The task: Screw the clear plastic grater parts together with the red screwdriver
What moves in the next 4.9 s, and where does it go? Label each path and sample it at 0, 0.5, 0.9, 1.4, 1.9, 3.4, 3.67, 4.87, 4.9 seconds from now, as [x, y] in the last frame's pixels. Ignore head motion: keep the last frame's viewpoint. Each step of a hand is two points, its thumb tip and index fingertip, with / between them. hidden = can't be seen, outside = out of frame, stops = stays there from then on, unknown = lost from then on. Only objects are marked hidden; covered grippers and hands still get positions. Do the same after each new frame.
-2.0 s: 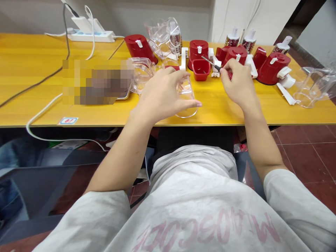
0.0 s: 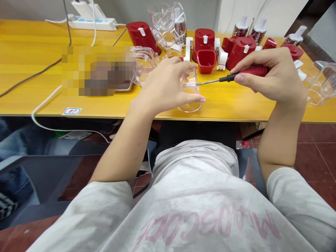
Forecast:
left hand: [203, 103]/[201, 74] [205, 103]/[202, 74] [205, 102]/[201, 74] [205, 102]/[202, 75] [205, 102]/[202, 75] [204, 101]/[205, 75] [204, 100]/[208, 69] stops
right hand: [226, 78]/[233, 76] [226, 83]/[232, 75] [229, 67]/[230, 79] [228, 83]/[235, 70] [226, 83]/[238, 68] [228, 94]/[234, 75] [229, 86]/[232, 75] [232, 93]/[235, 75] [232, 94]/[235, 75]

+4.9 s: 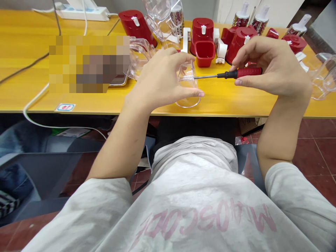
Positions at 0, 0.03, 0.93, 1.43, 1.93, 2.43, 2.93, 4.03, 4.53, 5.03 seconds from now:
right hand: [231, 87]/[234, 67] [231, 88]/[234, 67] [228, 77]/[234, 66] [228, 83]/[234, 64] [228, 78]/[232, 66] [228, 83]/[236, 66] [226, 78]/[231, 64] [228, 87]/[238, 70] [226, 85]/[232, 67] [228, 82]/[230, 66]

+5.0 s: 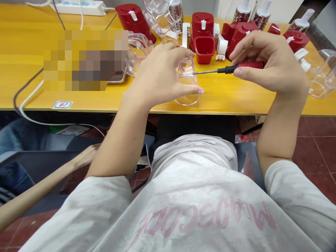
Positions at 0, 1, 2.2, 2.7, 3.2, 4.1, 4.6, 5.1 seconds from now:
red-handled screwdriver: [231, 69] [232, 66] [231, 68] [232, 68] [232, 67] [232, 67] [233, 66] [243, 42]
right hand: [228, 79]/[230, 62] [231, 77]/[236, 59] [231, 83]/[234, 61] [232, 82]/[236, 61] [231, 83]/[242, 61] [231, 80]/[237, 55] [230, 78]/[238, 58] [245, 39]/[250, 34]

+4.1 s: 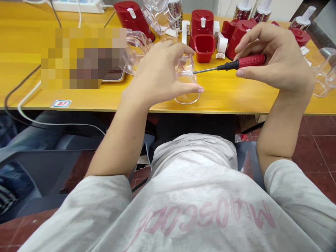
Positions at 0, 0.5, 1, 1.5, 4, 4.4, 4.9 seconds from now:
red-handled screwdriver: [232, 65] [233, 64] [244, 40] [245, 64] [242, 61] [235, 62] [242, 62]
clear plastic grater body: [185, 78] [185, 78] [184, 77] [185, 76] [203, 57] [202, 50] [195, 49]
right hand: [231, 79]/[237, 54] [230, 77]/[238, 56] [246, 37]/[250, 32] [246, 70]/[244, 59] [218, 74]/[223, 54] [215, 72]/[215, 50] [222, 64]/[221, 61]

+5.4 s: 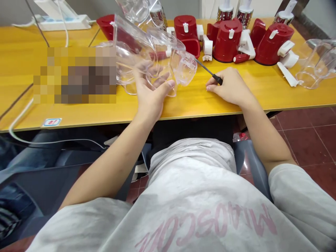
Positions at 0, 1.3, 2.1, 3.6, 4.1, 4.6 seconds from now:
red-handled screwdriver: [216, 78] [218, 28] [201, 60] [242, 65] [231, 64] [222, 70]
clear plastic grater body: [155, 59] [154, 66] [155, 70] hidden hidden hidden
left hand: [169, 87]/[150, 66] [179, 96]/[144, 65] [179, 96]/[147, 61] unknown
right hand: [207, 89]/[206, 89] [200, 48]/[202, 49] [177, 87]/[180, 50] [236, 68]/[240, 65] [228, 72]/[229, 64] [218, 80]/[221, 68]

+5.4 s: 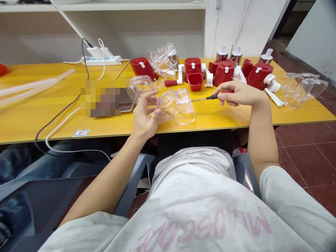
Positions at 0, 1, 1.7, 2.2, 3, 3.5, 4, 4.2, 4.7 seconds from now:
left hand: [161, 110]/[160, 95] [176, 123]/[167, 97] [175, 123]/[167, 97] unknown
right hand: [212, 100]/[214, 98] [214, 96]/[225, 103] [220, 94]/[215, 95] [215, 92]/[211, 93] [212, 101]/[214, 97] [213, 100]/[217, 102] [213, 101]/[217, 97] [212, 98]/[216, 96] [212, 101]/[216, 95]

